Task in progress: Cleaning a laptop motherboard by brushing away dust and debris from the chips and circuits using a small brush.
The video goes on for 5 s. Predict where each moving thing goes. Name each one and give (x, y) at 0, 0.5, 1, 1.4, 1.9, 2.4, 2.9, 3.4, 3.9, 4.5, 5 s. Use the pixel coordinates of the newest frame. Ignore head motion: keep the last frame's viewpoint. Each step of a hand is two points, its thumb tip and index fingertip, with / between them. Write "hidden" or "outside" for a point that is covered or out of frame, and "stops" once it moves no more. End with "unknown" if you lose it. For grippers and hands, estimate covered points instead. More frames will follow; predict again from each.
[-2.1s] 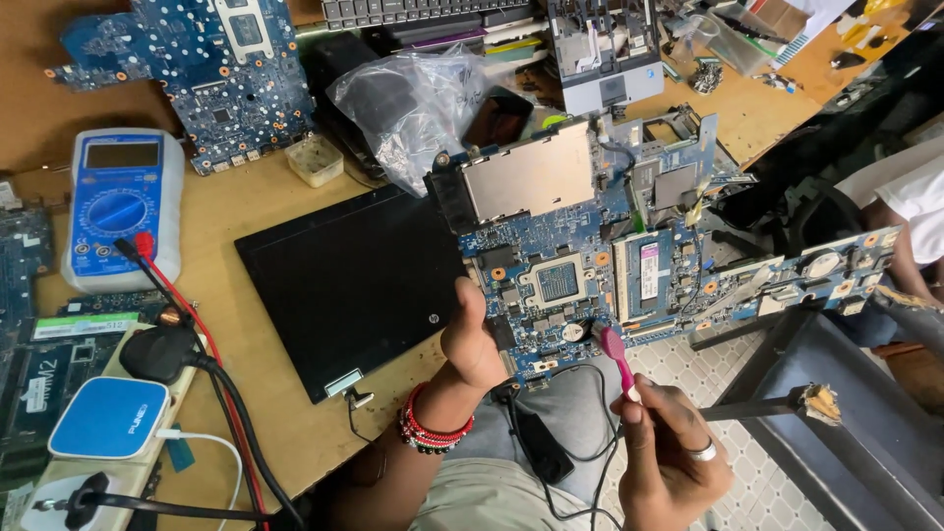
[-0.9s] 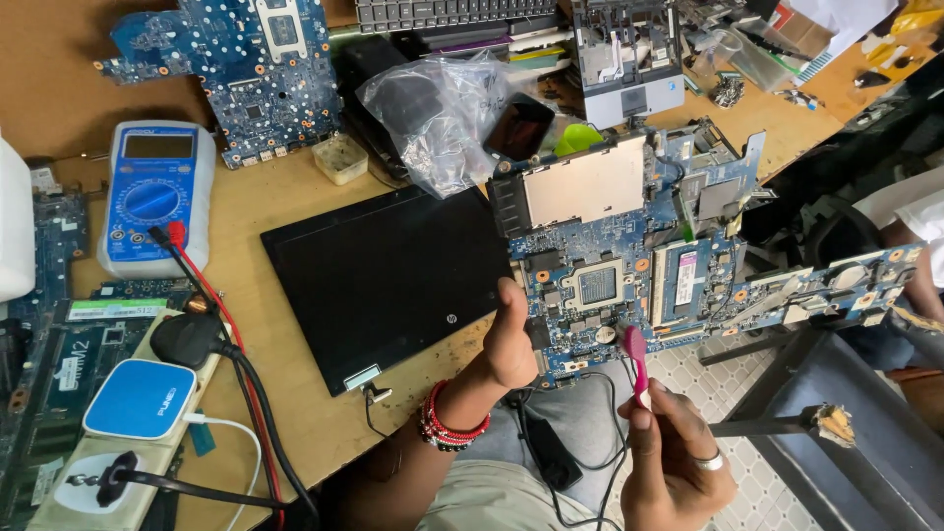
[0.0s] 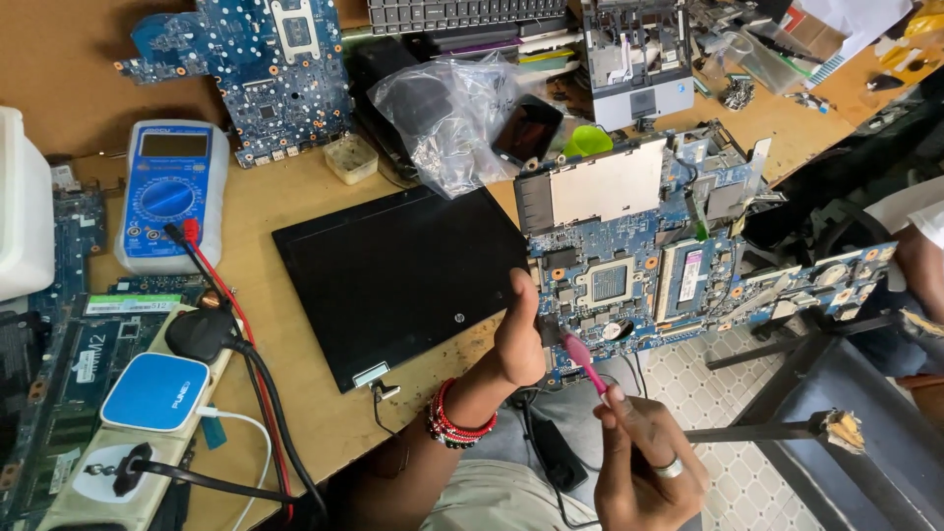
blue laptop motherboard with RAM stick: (652, 260) (665, 264) (687, 281) (675, 264) (685, 266) (681, 264) (686, 261) (692, 279) (696, 289) (672, 286) (647, 281)
pink toothbrush: (596, 379) (607, 372) (630, 358) (597, 370) (621, 362) (618, 352) (685, 329) (679, 324) (743, 308) (828, 313) (820, 354)
left hand: (522, 293)/(538, 248) (541, 297)/(597, 271) (569, 308)/(602, 338) (546, 301)/(566, 318) (558, 302)/(607, 291) (575, 322)/(652, 261) (598, 301)/(643, 290) (593, 302)/(627, 311) (602, 305)/(653, 300) (548, 297)/(544, 312) (512, 309)/(518, 269)
right hand: (607, 409)/(608, 391) (606, 404)/(613, 385) (628, 387)/(633, 374) (598, 394)/(603, 381) (618, 389)/(623, 377) (625, 385)/(625, 370) (662, 371)/(684, 347) (674, 344)/(680, 339) (726, 317)/(727, 327) (762, 345)/(787, 335) (755, 388)/(787, 371)

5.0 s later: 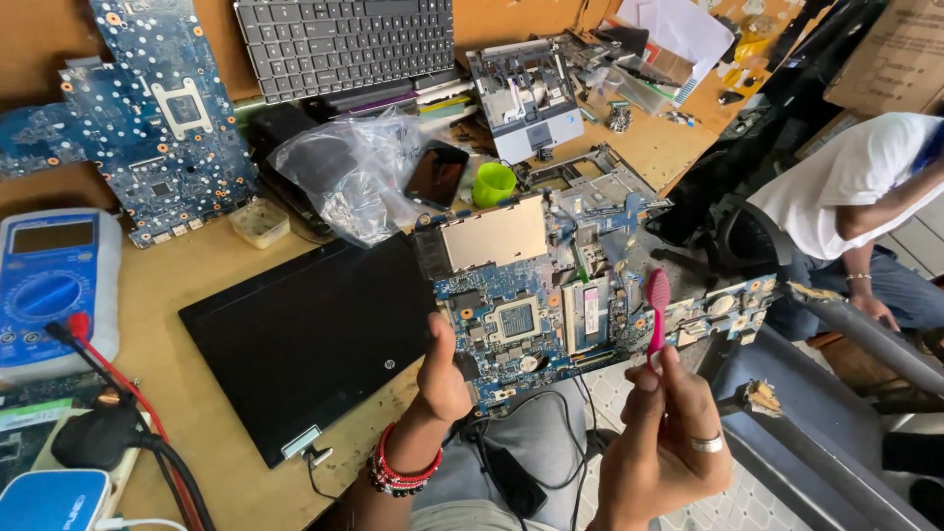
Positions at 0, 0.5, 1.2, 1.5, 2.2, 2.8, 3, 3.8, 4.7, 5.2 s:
blue laptop motherboard with RAM stick: (558, 292) (572, 305) (295, 287) (322, 286) (386, 264) (362, 286) (357, 283) (350, 275) (354, 275) (358, 274)
pink toothbrush: (658, 330) (623, 302) (480, 283) (459, 298) stops
black smartphone: (437, 176) (437, 176) (437, 176) (437, 176) (471, 146) (502, 119) (522, 128) (528, 146) (516, 177) (515, 183)
left hand: (440, 340)/(441, 300) (464, 333)/(498, 310) (295, 403)/(253, 378) (290, 403)/(303, 315) (348, 355)/(358, 290) (334, 383)/(339, 318) (404, 385)/(339, 384) (314, 380)/(305, 311) (336, 375)/(326, 328) (373, 378)/(329, 367)
right hand: (650, 370)/(670, 350) (615, 344)/(635, 324) (523, 316)/(505, 289) (473, 264)/(480, 220) (395, 185)/(430, 120) (478, 177)/(553, 113) (492, 184)/(569, 124) (491, 205)/(577, 142) (488, 226)/(578, 180) (480, 237)/(573, 185)

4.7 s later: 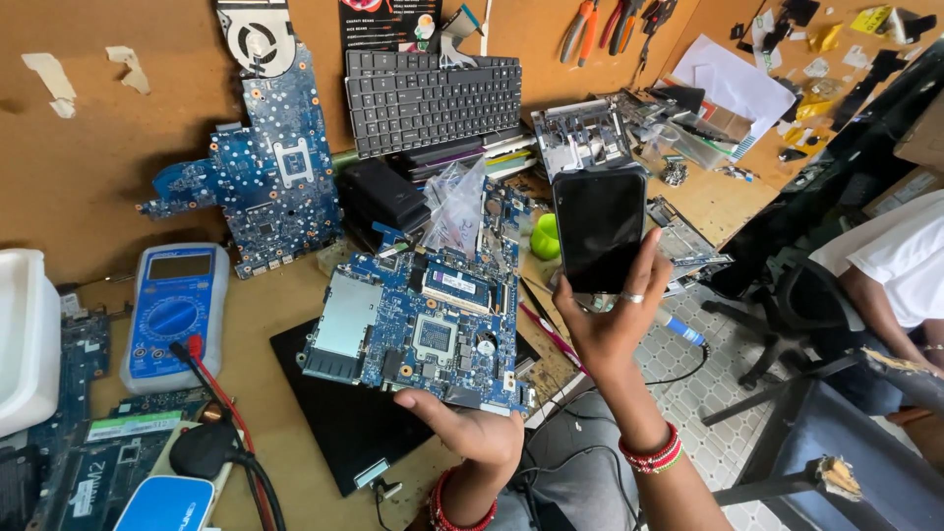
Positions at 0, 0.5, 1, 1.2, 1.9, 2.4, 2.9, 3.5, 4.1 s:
black smartphone: (600, 232) (599, 237) (619, 252) (612, 282) (667, 315) (657, 342) (640, 355) (638, 374) (637, 369)
left hand: (418, 401)/(405, 357) (446, 408)/(405, 393) (441, 411)/(404, 383) (449, 413)/(412, 394) (450, 408)/(412, 386) (418, 393)/(412, 342) (416, 393)/(410, 342) (405, 400)/(429, 322) (407, 391)/(504, 314)
right hand: (565, 273)/(661, 238) (558, 282)/(656, 242) (579, 311)/(637, 245) (634, 319)/(624, 293) (722, 339)/(620, 291) (693, 362)/(595, 314) (668, 359)/(589, 333) (664, 376)/(579, 351) (665, 375)/(576, 353)

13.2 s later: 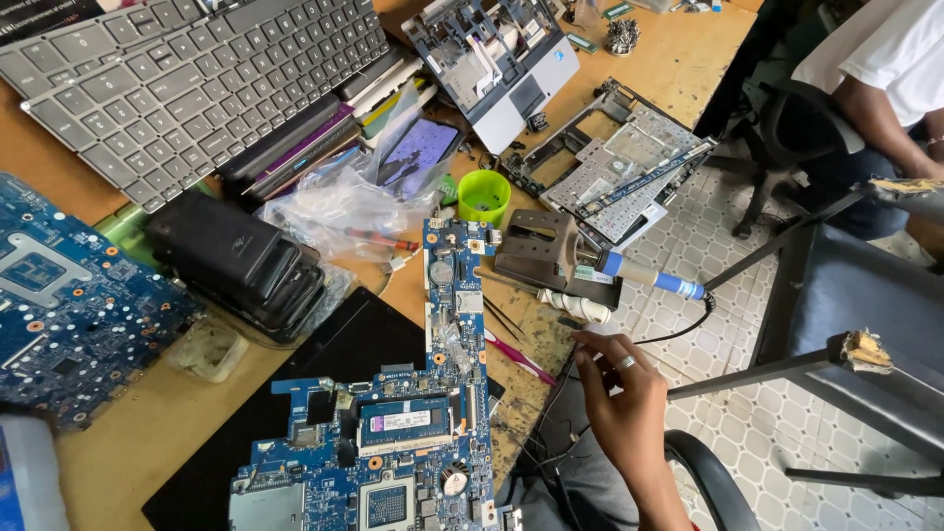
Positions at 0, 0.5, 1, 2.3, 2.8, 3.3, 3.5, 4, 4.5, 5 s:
blue laptop motherboard with RAM stick: hidden hidden (437, 368) (423, 359) (427, 353) (430, 347) (444, 344) (450, 349) (374, 376) (393, 361)
pink toothbrush: (524, 361) (527, 369) (575, 333) (542, 422) (521, 461) (535, 460) (601, 419) (611, 388) (550, 357) (512, 355)
right hand: (582, 354)/(574, 339) (530, 388)/(532, 365) (588, 371)/(585, 343) (599, 447)/(580, 429) (588, 487)/(555, 450) (603, 486)/(566, 457) (643, 441)/(625, 425) (650, 426)/(635, 402) (592, 400)/(578, 377) (524, 339)/(515, 320)

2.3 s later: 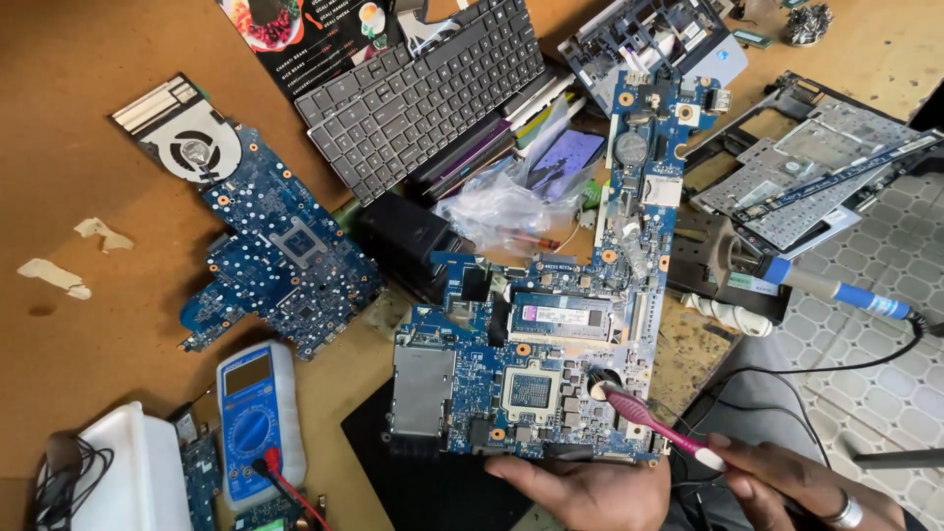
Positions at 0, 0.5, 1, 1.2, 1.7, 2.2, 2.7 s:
blue laptop motherboard with RAM stick: (553, 351) (557, 347) (560, 343) (574, 341) (579, 348) (507, 362) (525, 351)
pink toothbrush: (671, 434) (646, 479) (662, 479) (744, 445) (758, 412) (684, 369) (643, 362)
right hand: (737, 469)/(715, 446) (726, 524)/(687, 475) (743, 523)/(699, 482) (795, 476)/(774, 455) (805, 458)/(787, 430) (731, 417)/(716, 391) (656, 346)/(648, 326)

